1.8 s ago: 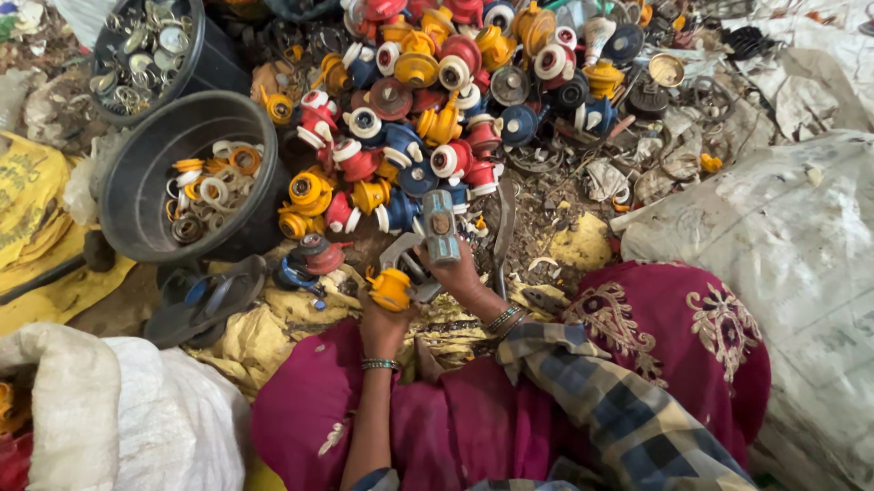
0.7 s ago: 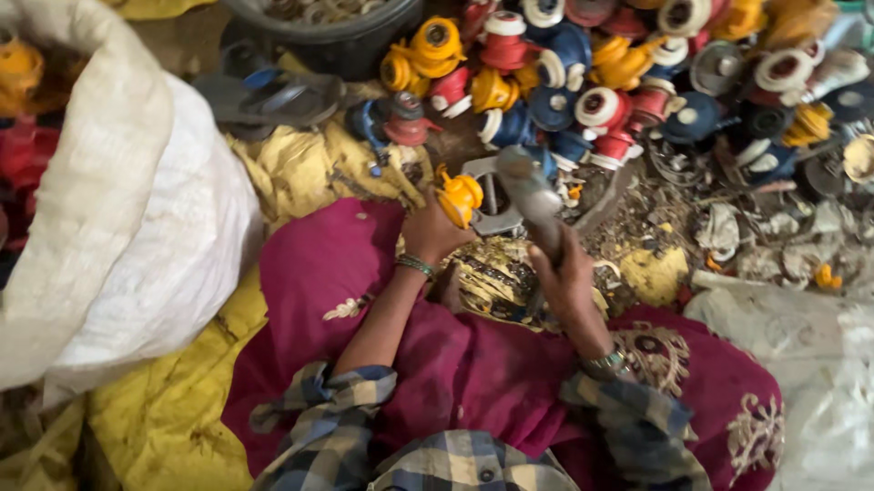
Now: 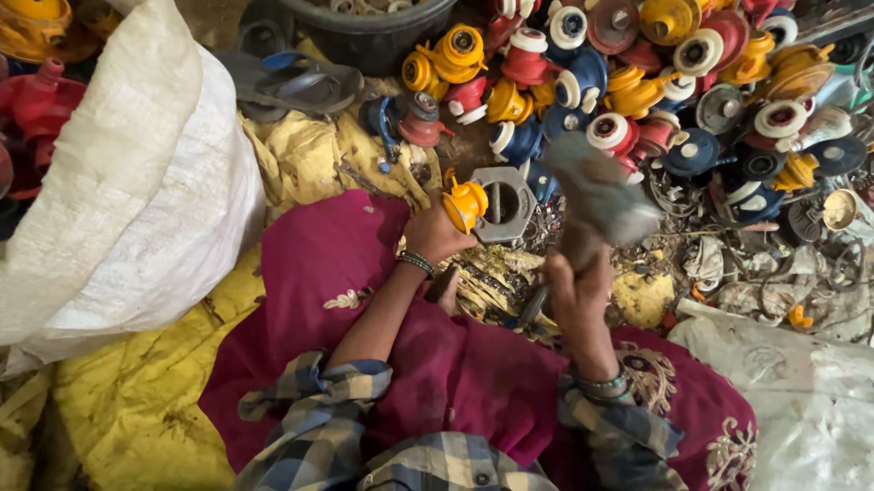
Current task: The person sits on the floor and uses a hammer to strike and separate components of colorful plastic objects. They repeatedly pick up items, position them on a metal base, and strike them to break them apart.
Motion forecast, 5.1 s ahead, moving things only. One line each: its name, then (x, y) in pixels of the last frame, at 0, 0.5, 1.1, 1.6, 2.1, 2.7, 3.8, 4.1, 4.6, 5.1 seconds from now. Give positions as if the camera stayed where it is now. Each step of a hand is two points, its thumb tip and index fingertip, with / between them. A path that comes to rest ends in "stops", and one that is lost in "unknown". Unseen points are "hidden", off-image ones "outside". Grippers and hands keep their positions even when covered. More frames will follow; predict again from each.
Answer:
hammer with wooden handle: (591, 218) (617, 207) (647, 211) (547, 217) (534, 221) (523, 225) (586, 216) (553, 209) (515, 220) (499, 228)
right hand: (553, 253)/(565, 236) (570, 249)/(576, 237) (599, 251)/(598, 243) (541, 257)/(548, 251) (533, 251)/(541, 243) (521, 251)/(537, 243) (547, 247)/(547, 252) (549, 249)/(555, 247) (519, 247)/(539, 228) (516, 254)/(529, 252)

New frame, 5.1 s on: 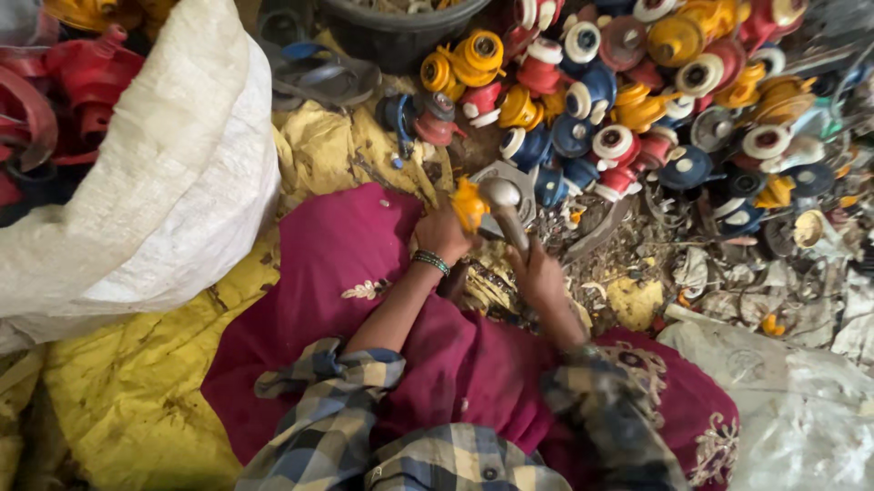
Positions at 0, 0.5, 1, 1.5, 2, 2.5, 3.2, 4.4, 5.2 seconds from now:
hammer with wooden handle: (507, 218) (633, 223) (623, 198) (591, 205) (531, 200) (526, 218) (542, 216) (539, 218) (606, 235)
right hand: (522, 244)/(533, 243) (566, 235)/(560, 241) (580, 234)/(583, 234) (567, 239)/(572, 229) (529, 236)/(539, 238) (525, 252)/(537, 250) (537, 253)/(545, 253) (537, 258)/(546, 259) (565, 263)/(561, 260)

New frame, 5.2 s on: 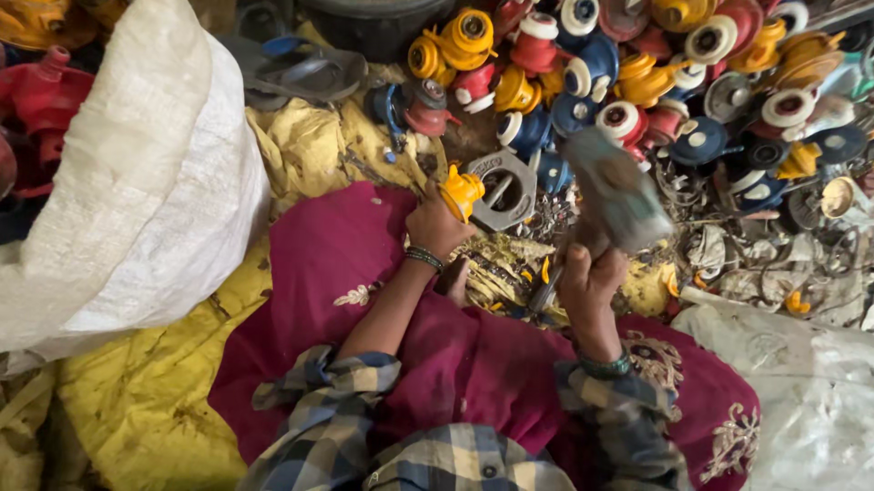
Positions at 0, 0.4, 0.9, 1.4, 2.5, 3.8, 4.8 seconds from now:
yellow gas regulator: (460, 192) (454, 186) (460, 193) (505, 211) (516, 228) (460, 172) (512, 217)
hammer with wooden handle: (606, 215) (528, 213) (583, 232) (624, 253) stops
left hand: (470, 225)/(432, 180) (465, 226)/(431, 184) (473, 220)/(453, 187) (498, 242)/(503, 184) (514, 241)/(518, 206) (451, 156)/(449, 151) (515, 224)/(518, 196)
right hand: (566, 246)/(562, 243) (531, 252)/(545, 251) (579, 240)/(572, 257) (537, 249)/(547, 223) (524, 260)/(537, 224) (538, 156)/(573, 118) (518, 245)/(530, 226)

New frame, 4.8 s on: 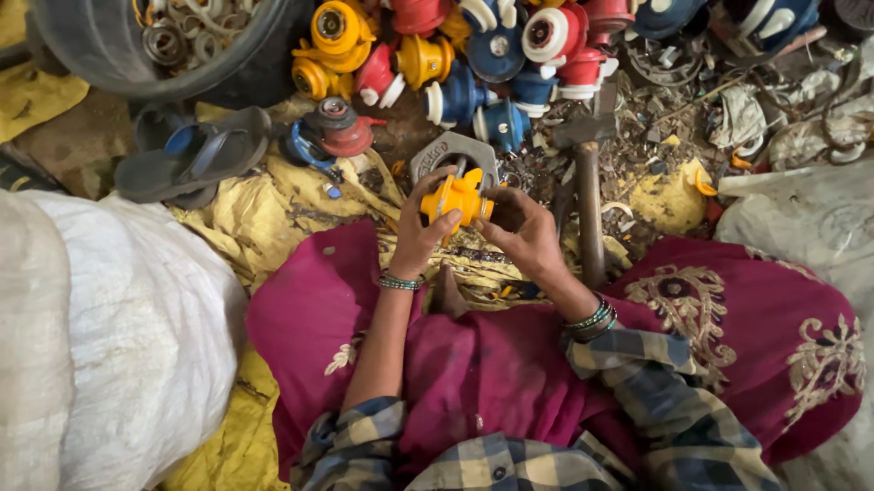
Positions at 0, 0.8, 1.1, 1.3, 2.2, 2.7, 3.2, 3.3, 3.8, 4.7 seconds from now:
yellow gas regulator: (456, 200) (449, 202) (431, 216) (447, 203) (438, 212) (453, 220) (441, 213) stops
left hand: (456, 213)/(452, 174) (453, 213)/(445, 175) (458, 226)/(431, 190) (470, 215)/(452, 175) (463, 222)/(432, 189) (467, 243)/(442, 192) (428, 209)/(431, 189) (424, 206)/(429, 189) (418, 201)/(433, 192) (416, 189)/(434, 187)
right hand: (479, 225)/(485, 195) (473, 230)/(483, 192) (525, 190)/(549, 152) (533, 187)/(556, 150) (542, 198)/(557, 166) (484, 228)/(473, 212) (478, 240)/(480, 214) (478, 239)/(479, 216) (487, 247)/(470, 225) (472, 235)/(478, 206)

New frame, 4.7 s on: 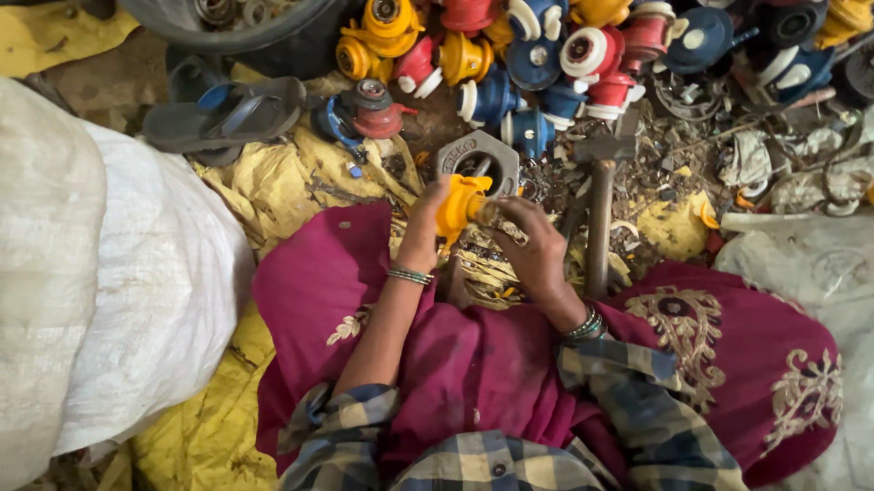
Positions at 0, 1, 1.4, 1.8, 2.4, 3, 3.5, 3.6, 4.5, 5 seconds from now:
yellow gas regulator: (460, 206) (420, 174) (450, 199) (469, 209) (444, 202) (463, 204) (403, 175) (395, 167) (453, 196) (485, 224)
left hand: (444, 179)/(460, 181) (429, 164)/(409, 153) (483, 221)/(459, 182) (499, 225)/(481, 201) (403, 186)/(460, 179) (434, 202)/(451, 176) (367, 172)/(404, 153) (361, 171)/(399, 150) (461, 210)/(442, 176) (496, 245)/(464, 184)
right hand: (492, 229)/(503, 200) outside (560, 214)/(568, 200) (569, 214)/(576, 202) (517, 232)/(519, 214) (489, 251)/(465, 228) (499, 227)/(492, 215) (502, 237)/(501, 229) (545, 216)/(551, 199) (537, 215)/(514, 201)

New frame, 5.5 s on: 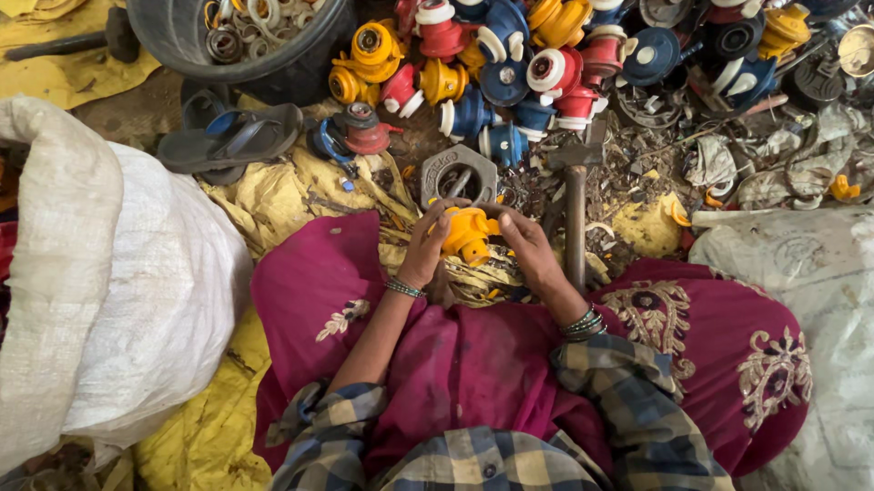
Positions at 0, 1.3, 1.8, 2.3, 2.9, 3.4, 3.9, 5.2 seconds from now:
yellow gas regulator: (467, 232) (470, 226) (417, 202) (422, 203) (414, 199) (423, 196) stops
hammer with wooden handle: (575, 202) (575, 202) (575, 202) (576, 205) (509, 162) (444, 196) (466, 143) (520, 147)
left hand: (446, 217)/(467, 209) (491, 246)/(466, 205) (442, 215)/(412, 189) (440, 225)/(405, 184) (437, 216)/(402, 188) (438, 217)/(402, 182) (439, 217)/(402, 180) (437, 219)/(403, 187)
right hand: (504, 217)/(482, 210) (513, 216)/(492, 231) (564, 234)/(594, 208) (569, 202)/(566, 205) (507, 213)/(529, 196) (468, 235)/(487, 222) (486, 211)/(500, 194) (507, 221)/(529, 194)

